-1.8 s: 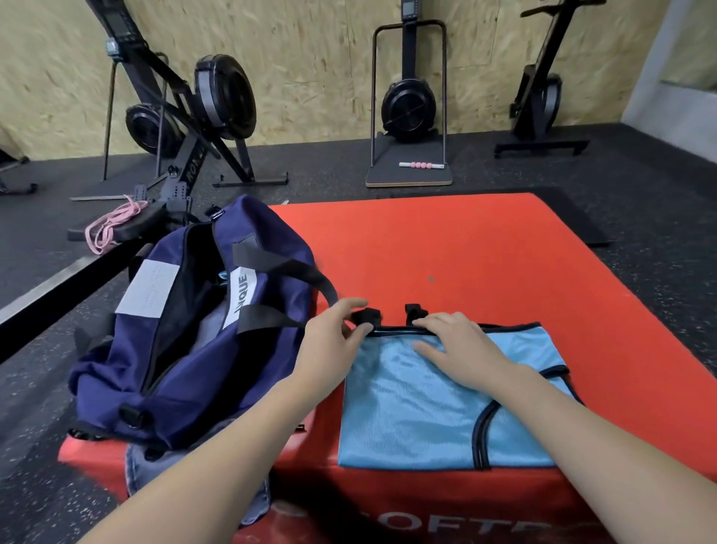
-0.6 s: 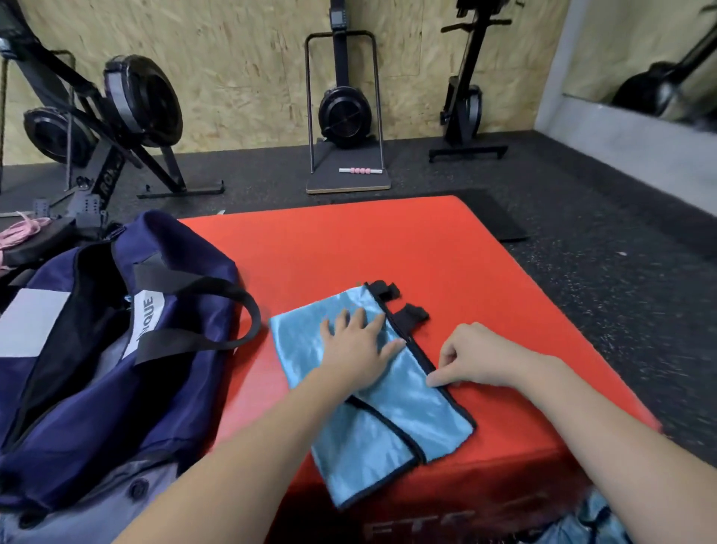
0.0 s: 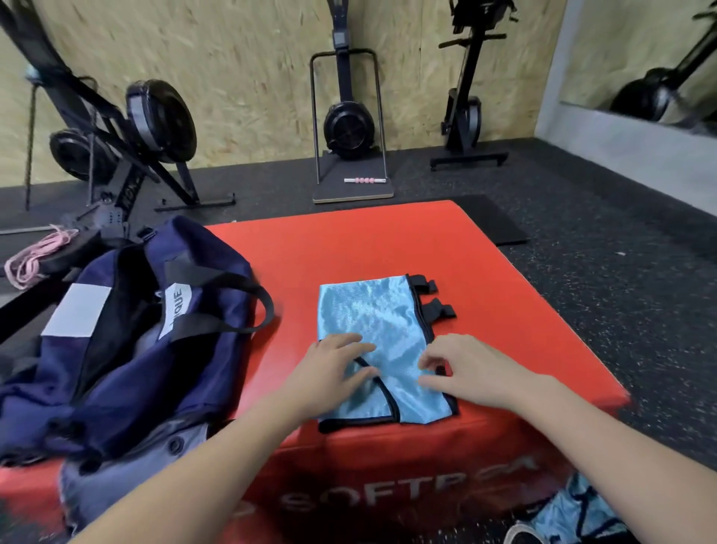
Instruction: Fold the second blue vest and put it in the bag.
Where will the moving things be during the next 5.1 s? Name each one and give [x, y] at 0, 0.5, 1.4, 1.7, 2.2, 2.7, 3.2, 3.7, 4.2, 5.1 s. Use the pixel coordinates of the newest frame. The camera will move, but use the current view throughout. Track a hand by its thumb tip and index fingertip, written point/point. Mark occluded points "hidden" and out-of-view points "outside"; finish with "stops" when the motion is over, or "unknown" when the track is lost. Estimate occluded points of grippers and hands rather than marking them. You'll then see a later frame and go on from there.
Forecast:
light blue vest with black trim: [383, 350] [379, 363] [391, 355] [392, 357] [390, 360] [389, 345] [383, 332] [381, 327] [387, 363] [388, 358]
left hand: [377, 369]/[371, 348] [329, 448]/[335, 430] [326, 320]/[330, 327] [345, 359]/[345, 342] [340, 348]/[343, 339] [342, 345]/[349, 345] [364, 373]/[370, 374] [366, 348]/[359, 357] [356, 335]/[352, 340] [370, 354]/[356, 375]
right hand: [416, 380]/[421, 370] [442, 441]/[425, 415] [413, 316]/[413, 316] [408, 321]/[406, 324] [404, 310]/[409, 295] [410, 350]/[418, 350] [387, 385]/[392, 379] [406, 376]/[405, 353] [408, 329]/[411, 328] [401, 341]/[414, 331]

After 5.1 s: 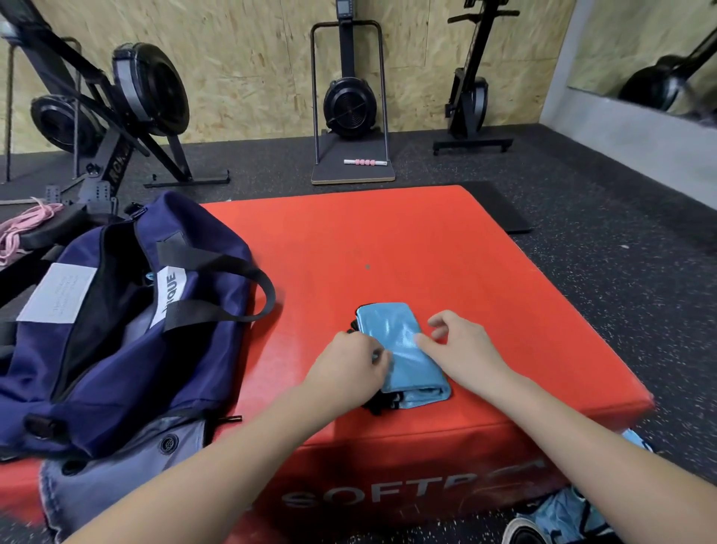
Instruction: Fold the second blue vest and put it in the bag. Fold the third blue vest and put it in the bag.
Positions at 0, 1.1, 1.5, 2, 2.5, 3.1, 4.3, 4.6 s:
light blue vest with black trim: [401, 353] [312, 335] [233, 333] [135, 280] [119, 308] [146, 301] [127, 309] [127, 309]
left hand: [382, 349]/[366, 371] [275, 331]/[283, 311] [194, 353]/[193, 326] [93, 294]/[110, 282] [77, 323]/[92, 316] [111, 319]/[124, 301] [552, 404]/[521, 371] [664, 508]/[631, 477]
right hand: [415, 336]/[428, 325] [340, 357]/[345, 332] [279, 321]/[286, 313] [172, 276]/[155, 268] [151, 310]/[160, 295] [135, 281]/[140, 274] [569, 413]/[567, 411] [693, 509]/[705, 534]

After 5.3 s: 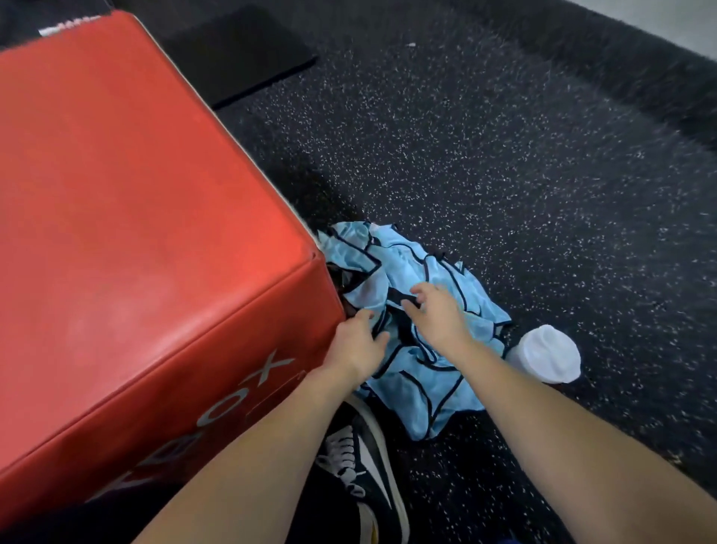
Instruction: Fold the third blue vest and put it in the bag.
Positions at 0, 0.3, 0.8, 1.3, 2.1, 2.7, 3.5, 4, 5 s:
light blue vest with black trim: [403, 292] [385, 288] [423, 310] hidden hidden hidden outside outside outside
left hand: [387, 330]/[373, 311] [387, 333]/[373, 313] [395, 311]/[380, 283] unknown
right hand: [405, 303]/[413, 296] [376, 287]/[387, 294] [425, 207]/[427, 215] unknown

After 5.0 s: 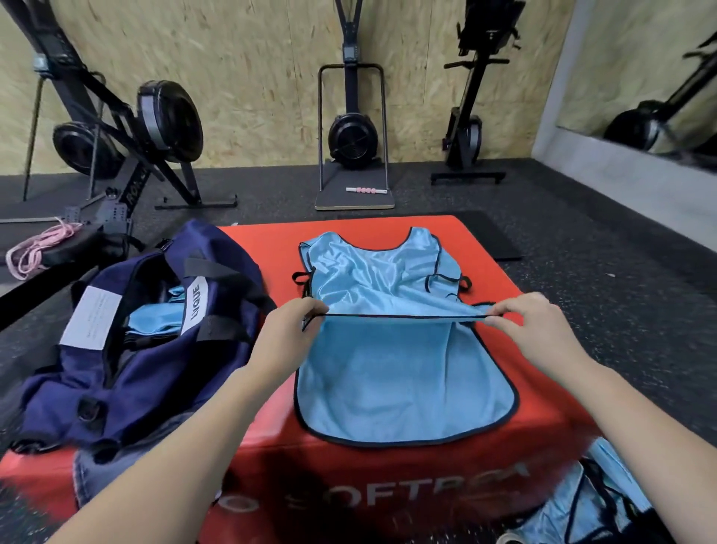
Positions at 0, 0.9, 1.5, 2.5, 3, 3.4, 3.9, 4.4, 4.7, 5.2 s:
light blue vest with black trim: [398, 331] [397, 344] [393, 314] [427, 230] [394, 305] [394, 349] [391, 296] [387, 87] [380, 253] [408, 362]
left hand: [316, 318]/[326, 309] [329, 434]/[331, 429] [292, 371]/[311, 366] unknown
right hand: [487, 323]/[486, 319] [497, 417]/[500, 413] [526, 366]/[513, 358] outside [569, 100]/[596, 73] [485, 249]/[485, 249] [483, 169]/[484, 171] [543, 43]/[548, 32] [523, 300]/[523, 289] [539, 320]/[529, 314]

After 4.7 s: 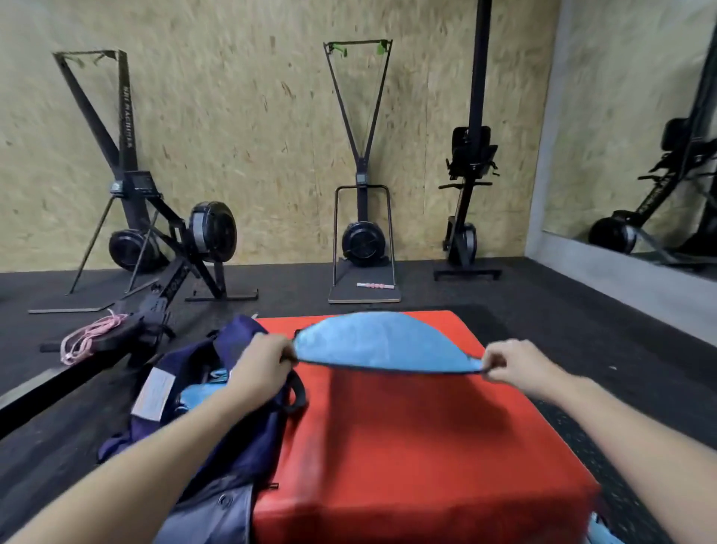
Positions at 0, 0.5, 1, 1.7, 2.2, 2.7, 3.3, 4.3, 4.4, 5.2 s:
light blue vest with black trim: [383, 342] [407, 431] [401, 414] [396, 400] [397, 413] [391, 404] [384, 390] [387, 397] stops
left hand: [281, 361]/[292, 360] [293, 390]/[313, 382] [309, 369]/[317, 363] [314, 346]/[319, 344] [318, 368]/[322, 361] [327, 359]/[320, 349] [445, 406]/[438, 398] [435, 404]/[430, 390] [431, 405]/[421, 389] [347, 450]/[325, 442]
right hand: [491, 379]/[486, 369] [508, 397]/[499, 392] [481, 362]/[475, 358] [464, 344]/[462, 340] [450, 366]/[454, 367] [442, 346]/[456, 344] [456, 414]/[464, 411] [450, 410]/[454, 395] [455, 410]/[470, 394] [460, 433]/[461, 418]

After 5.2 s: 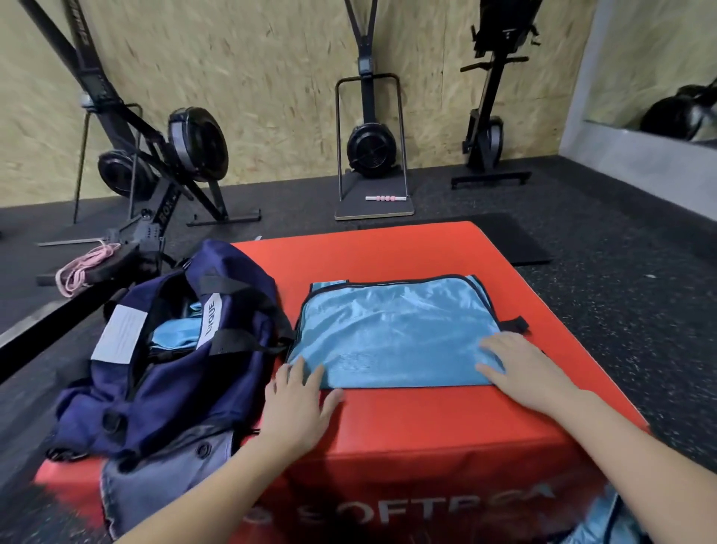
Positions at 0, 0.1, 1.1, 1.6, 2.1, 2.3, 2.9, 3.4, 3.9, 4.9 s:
light blue vest with black trim: [394, 334] [396, 336] [402, 330] [366, 347] [379, 370] [377, 375] [391, 379] [389, 371] stops
left hand: [342, 392]/[319, 379] [343, 395]/[318, 386] [333, 336]/[322, 320] [321, 411]/[318, 397] [317, 466]/[321, 434] [317, 446]/[311, 445] [316, 343]/[316, 345] [323, 329]/[313, 319] [316, 314]/[312, 305] [395, 326]/[375, 312]
right hand: [479, 368]/[480, 350] [484, 381]/[482, 370] [382, 412]/[391, 410] [397, 399]/[407, 399] [461, 450]/[464, 440] [468, 435]/[474, 441] [447, 328]/[446, 335] [415, 313]/[423, 304] [367, 360]/[371, 336] [434, 350]/[442, 351]

